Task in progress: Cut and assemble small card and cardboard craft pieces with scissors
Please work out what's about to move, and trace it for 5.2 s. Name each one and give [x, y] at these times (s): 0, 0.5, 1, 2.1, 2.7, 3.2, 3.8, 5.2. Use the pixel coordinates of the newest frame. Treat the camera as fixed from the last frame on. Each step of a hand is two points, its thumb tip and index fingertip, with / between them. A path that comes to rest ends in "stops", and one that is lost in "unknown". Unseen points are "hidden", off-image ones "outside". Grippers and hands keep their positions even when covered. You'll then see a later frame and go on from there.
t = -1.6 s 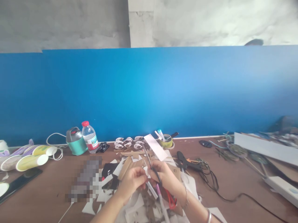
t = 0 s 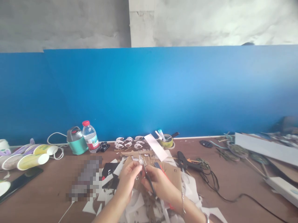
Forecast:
left hand: [142, 166]/[141, 172] [142, 165]/[140, 170] [140, 164]/[139, 168] [142, 164]/[141, 169] [140, 163]/[140, 168] [142, 165]/[141, 170] [142, 165]/[141, 169] [139, 162]/[139, 166]

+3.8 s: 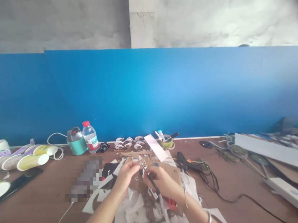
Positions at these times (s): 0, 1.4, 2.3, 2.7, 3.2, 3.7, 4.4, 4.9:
right hand: [147, 182]/[147, 183] [142, 184]/[145, 180] [138, 184]/[142, 182] [138, 184]/[142, 183] [138, 182]/[144, 182] [142, 181]/[144, 182] [144, 184]/[145, 184] [145, 184]/[145, 183]

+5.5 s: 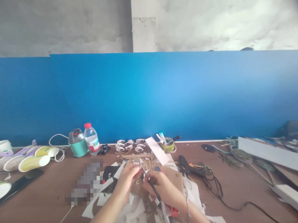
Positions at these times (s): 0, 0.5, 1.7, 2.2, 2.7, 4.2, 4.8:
left hand: [140, 166]/[141, 169] [143, 170]/[142, 174] [144, 170]/[142, 176] [143, 170]/[141, 174] stops

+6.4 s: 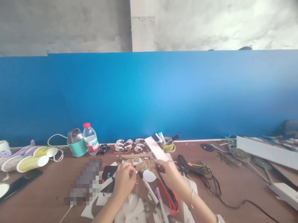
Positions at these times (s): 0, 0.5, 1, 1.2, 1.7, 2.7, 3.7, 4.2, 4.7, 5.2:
black-handled scissors: [156, 164] [157, 163] [157, 163] [157, 162] [156, 162] [152, 170] [146, 176] stops
small white card cutout: hidden hidden hidden hidden hidden [142, 172] [141, 167] stops
left hand: [132, 172]/[135, 175] [131, 173]/[135, 175] [130, 172]/[135, 169] [129, 171]/[135, 168] [129, 171]/[132, 173] [139, 175]/[141, 172] [141, 166]/[141, 172] stops
right hand: [157, 171]/[157, 174] [157, 170]/[158, 173] [158, 170]/[159, 173] [158, 170]/[159, 173] [158, 171]/[158, 173] [146, 175]/[152, 180] [138, 184]/[141, 184] [138, 186]/[139, 182] [139, 183]/[144, 186] [139, 184]/[143, 187]

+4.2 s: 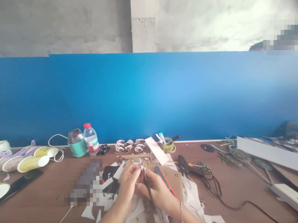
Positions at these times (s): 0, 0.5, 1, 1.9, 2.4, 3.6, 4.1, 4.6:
right hand: [138, 186]/[140, 182] [139, 184]/[144, 186] stops

